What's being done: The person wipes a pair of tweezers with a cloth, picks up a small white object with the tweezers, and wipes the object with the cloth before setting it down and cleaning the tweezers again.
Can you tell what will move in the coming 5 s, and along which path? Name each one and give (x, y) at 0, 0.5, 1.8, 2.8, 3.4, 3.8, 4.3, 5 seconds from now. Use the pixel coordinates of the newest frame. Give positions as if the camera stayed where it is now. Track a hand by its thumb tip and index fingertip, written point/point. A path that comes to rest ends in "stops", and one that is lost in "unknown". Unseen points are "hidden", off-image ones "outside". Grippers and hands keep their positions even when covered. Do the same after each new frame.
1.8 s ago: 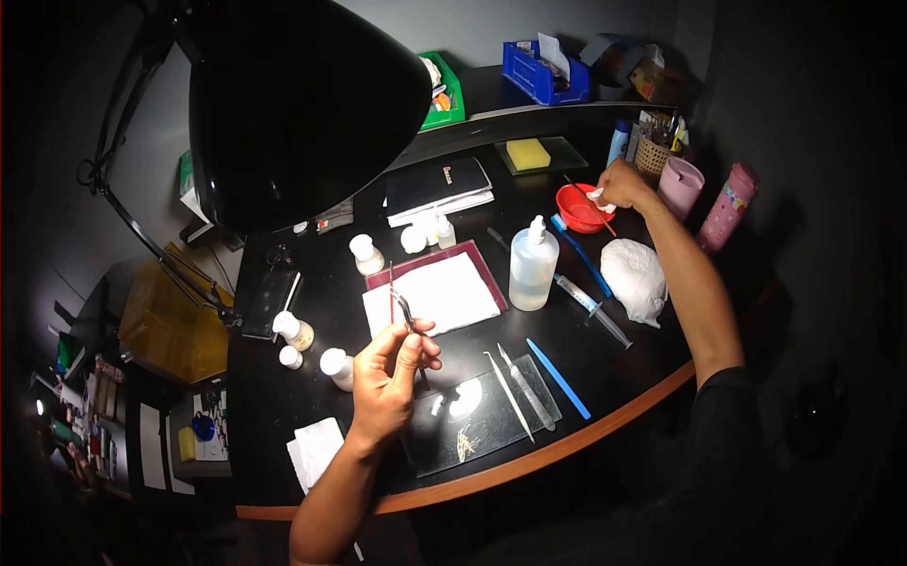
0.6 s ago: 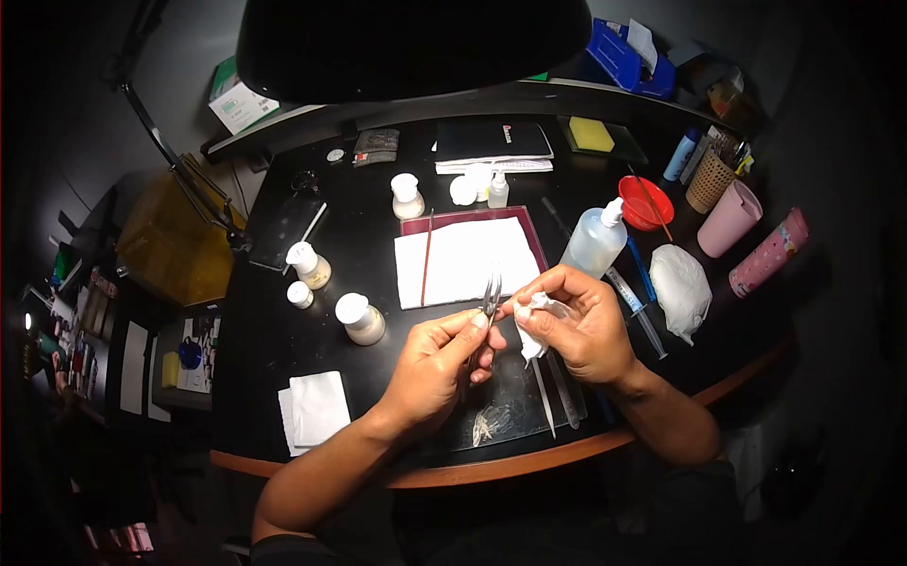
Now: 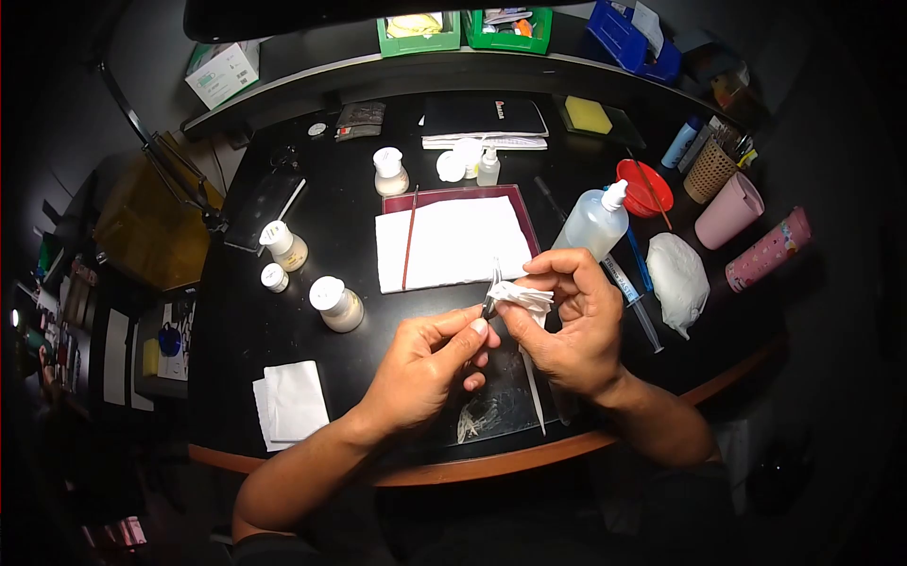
curved metal tweezers: (489, 304) (484, 309) (486, 304) (480, 319) (475, 303) (479, 309) (472, 305) (445, 308)
crumpled white tissue cloth: (522, 299) (519, 309) (519, 319) (502, 329) (513, 311) (516, 308) (512, 312) (501, 309)
left hand: (483, 322)/(505, 328) (477, 321)/(498, 342) (487, 332)/(488, 298) (476, 335)/(478, 309) (475, 324)/(479, 302) (476, 329)/(479, 306) stops
right hand: (508, 304)/(529, 268) (511, 316)/(521, 290) (517, 325)/(512, 310) (505, 322)/(510, 313) (510, 309)/(519, 294) (512, 301)/(517, 287) (513, 306)/(512, 288) (497, 315)/(490, 299)

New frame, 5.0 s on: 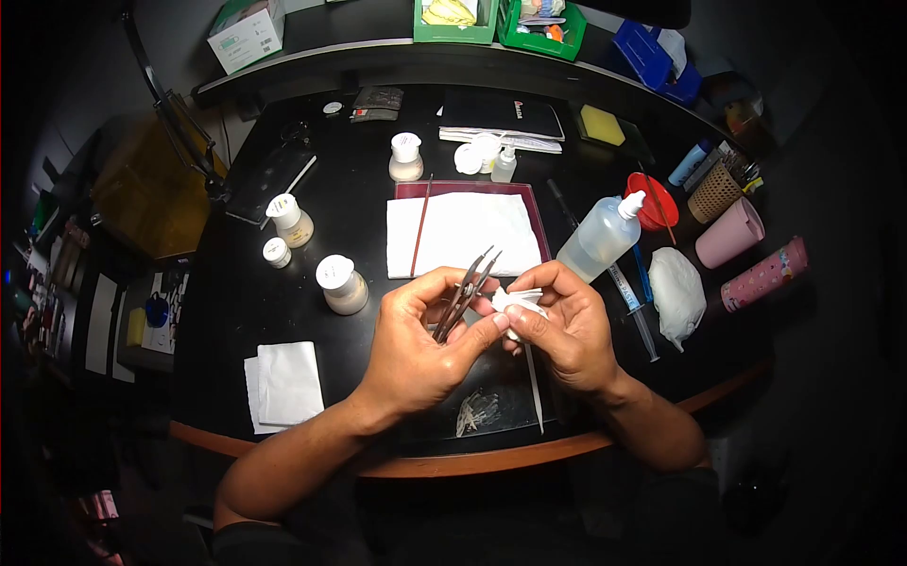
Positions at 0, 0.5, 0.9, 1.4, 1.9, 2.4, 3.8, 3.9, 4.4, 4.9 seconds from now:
curved metal tweezers: (462, 297) (459, 303) (455, 305) (458, 306) (458, 298) (471, 310) (463, 305) (461, 300) (470, 279) (476, 290)
crumpled white tissue cloth: (519, 303) (518, 320) (528, 329) (525, 328) (520, 331) (537, 334) (693, 198) (691, 196) (736, 203) (531, 296)
left hand: (501, 319)/(497, 302) (494, 310)/(491, 304) (496, 317)/(489, 310) (495, 312)/(488, 318) (500, 317)/(497, 311) (504, 321)/(501, 325) (493, 320)/(488, 319) (496, 317)/(488, 319) (487, 310)/(495, 291) (462, 290)/(503, 297)
right hand: (515, 308)/(508, 292) (517, 315)/(503, 302) (503, 334)/(499, 321) (514, 335)/(503, 341) (521, 330)/(521, 317) (535, 330)/(539, 316) (681, 203)/(679, 195) (681, 200)/(677, 195) (718, 190)/(712, 186) (533, 297)/(534, 284)

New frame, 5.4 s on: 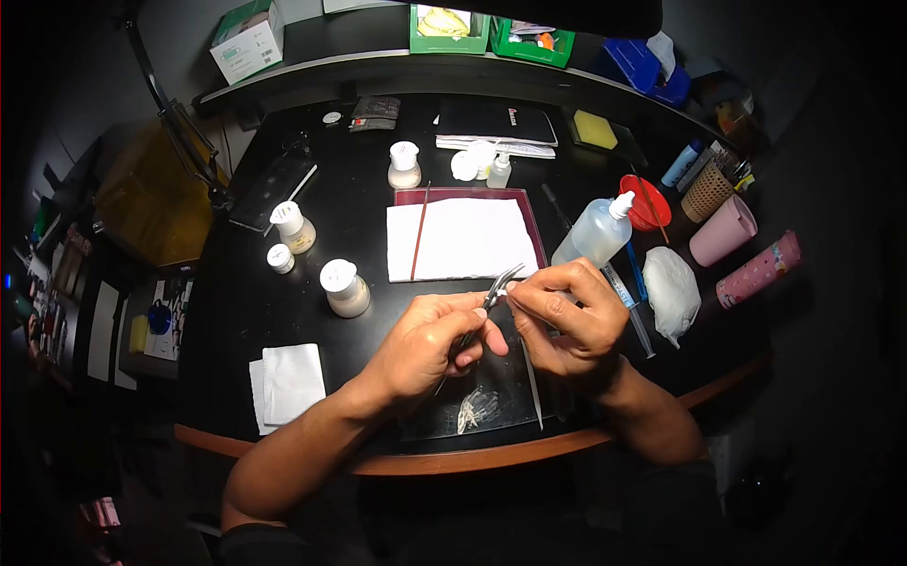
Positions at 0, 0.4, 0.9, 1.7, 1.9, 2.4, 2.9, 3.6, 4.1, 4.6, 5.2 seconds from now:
curved metal tweezers: (489, 299) (491, 302) (487, 304) (472, 303) (459, 296) (480, 290) (493, 298) (502, 301) (500, 306) (498, 320) (498, 332)
crumpled white tissue cloth: (507, 293) (530, 315) (534, 324) (532, 333) (526, 311) (536, 315) (537, 324) (533, 326) (531, 328) (541, 336) (542, 345)
left hand: (484, 310)/(514, 311) (486, 313)/(511, 324) (484, 311)/(513, 316) (496, 313)/(497, 303) (482, 304)/(481, 304) (473, 304)/(500, 317) (484, 316)/(497, 312) (489, 312)/(499, 301) (486, 306)/(490, 305) (488, 307)/(493, 317) (486, 315)/(490, 329)
right hand: (524, 304)/(519, 289) (511, 325)/(502, 311) (514, 314)/(509, 298) (514, 309)/(501, 314) (509, 322)/(503, 312) (519, 313)/(524, 295) (524, 313)/(526, 300) (519, 319)/(519, 302) (512, 320)/(514, 306) (517, 328)/(522, 318) (520, 338)/(524, 333)

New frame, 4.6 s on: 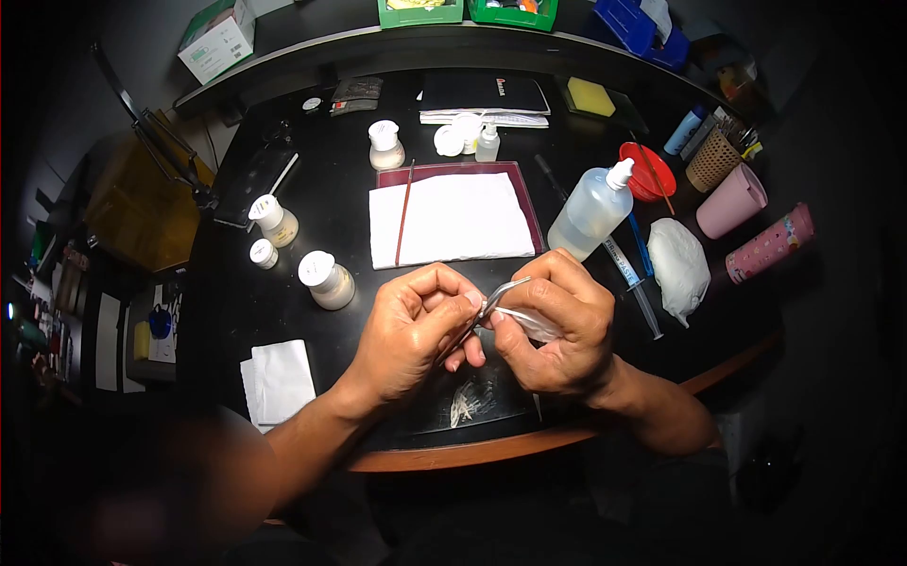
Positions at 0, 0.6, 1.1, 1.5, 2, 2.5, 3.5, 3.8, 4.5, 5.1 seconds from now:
curved metal tweezers: (483, 308) (484, 321) (486, 320) (491, 311) (491, 320) (475, 313) (494, 312) (496, 313) (484, 286) (491, 294)
crumpled white tissue cloth: (531, 325) (533, 336) (536, 335) (535, 330) (541, 340) (531, 332) (543, 329) (545, 329) (553, 305) (547, 318)
left hand: (471, 295)/(477, 306) (469, 304)/(476, 318) (474, 305)/(482, 313) (479, 305)/(486, 308) (476, 304)/(485, 316) (468, 292)/(478, 307) (479, 320)/(486, 300) (480, 323)/(486, 299) (479, 307)/(469, 281) (493, 327)/(476, 283)
right hand: (505, 317)/(509, 306) (507, 328)/(511, 322) (508, 325)/(515, 315) (509, 318)/(513, 312) (511, 326)/(516, 324) (501, 321)/(503, 308) (512, 315)/(510, 305) (513, 315)/(511, 309) (522, 292)/(530, 290) (516, 307)/(526, 301)

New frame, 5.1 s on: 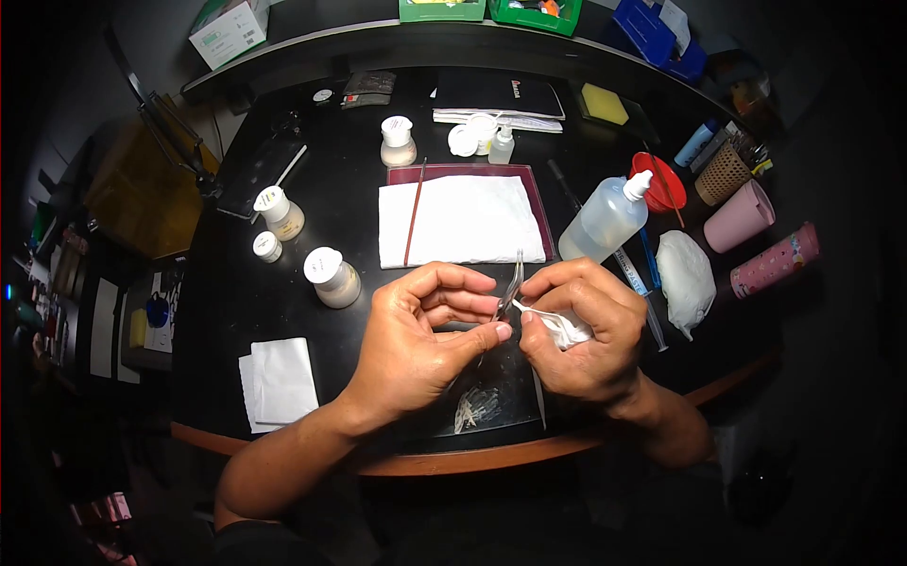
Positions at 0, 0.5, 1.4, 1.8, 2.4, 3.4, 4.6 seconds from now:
crumpled white tissue cloth: (561, 328) (561, 332) (560, 318) (557, 314) (555, 306) (551, 329) (554, 319)
left hand: (507, 335)/(490, 289) (509, 344)/(495, 295) (506, 339)/(499, 300) (504, 332)/(501, 300) (492, 304)/(497, 296) (494, 306)/(497, 310) (476, 294)/(478, 293)
right hand: (531, 315)/(542, 310) (529, 320)/(542, 316) (518, 313)/(512, 304) (520, 314)/(512, 306) (518, 306)/(512, 299) (517, 324)/(524, 316) (513, 322)/(522, 313)

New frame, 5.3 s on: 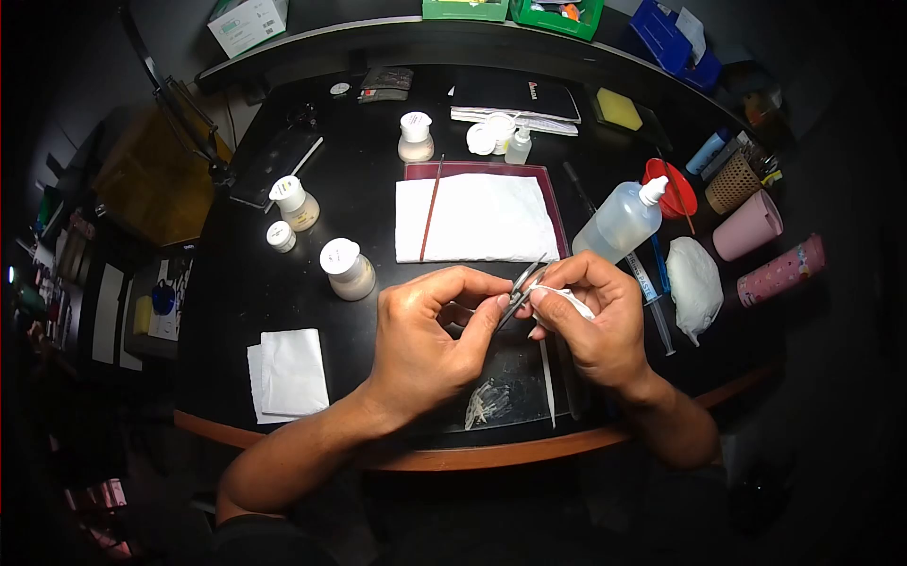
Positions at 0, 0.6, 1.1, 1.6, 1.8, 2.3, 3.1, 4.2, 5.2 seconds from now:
curved metal tweezers: (517, 293) (516, 299) (519, 297) (516, 304) (512, 313) (519, 301) (536, 265) (512, 286) (507, 297)
crumpled white tissue cloth: (571, 301) (542, 331) (549, 318) (541, 289) (560, 281) (613, 257) (623, 219) (576, 306) (557, 304)
left hand: (502, 301)/(508, 289) (500, 301)/(510, 293) (497, 287)/(496, 281) (415, 331)/(405, 323) (310, 513)/(290, 514) (215, 540)/(212, 540) (337, 520)/(341, 533) (504, 309)/(508, 318) (501, 324)/(504, 326)
right hand: (536, 292)/(540, 292) (529, 308)/(530, 309) (543, 290)/(541, 288) (549, 282)/(551, 280) (547, 291)/(544, 287) (561, 298)/(543, 263) (576, 258)/(564, 237) (554, 301)/(568, 295) (536, 294)/(526, 297)

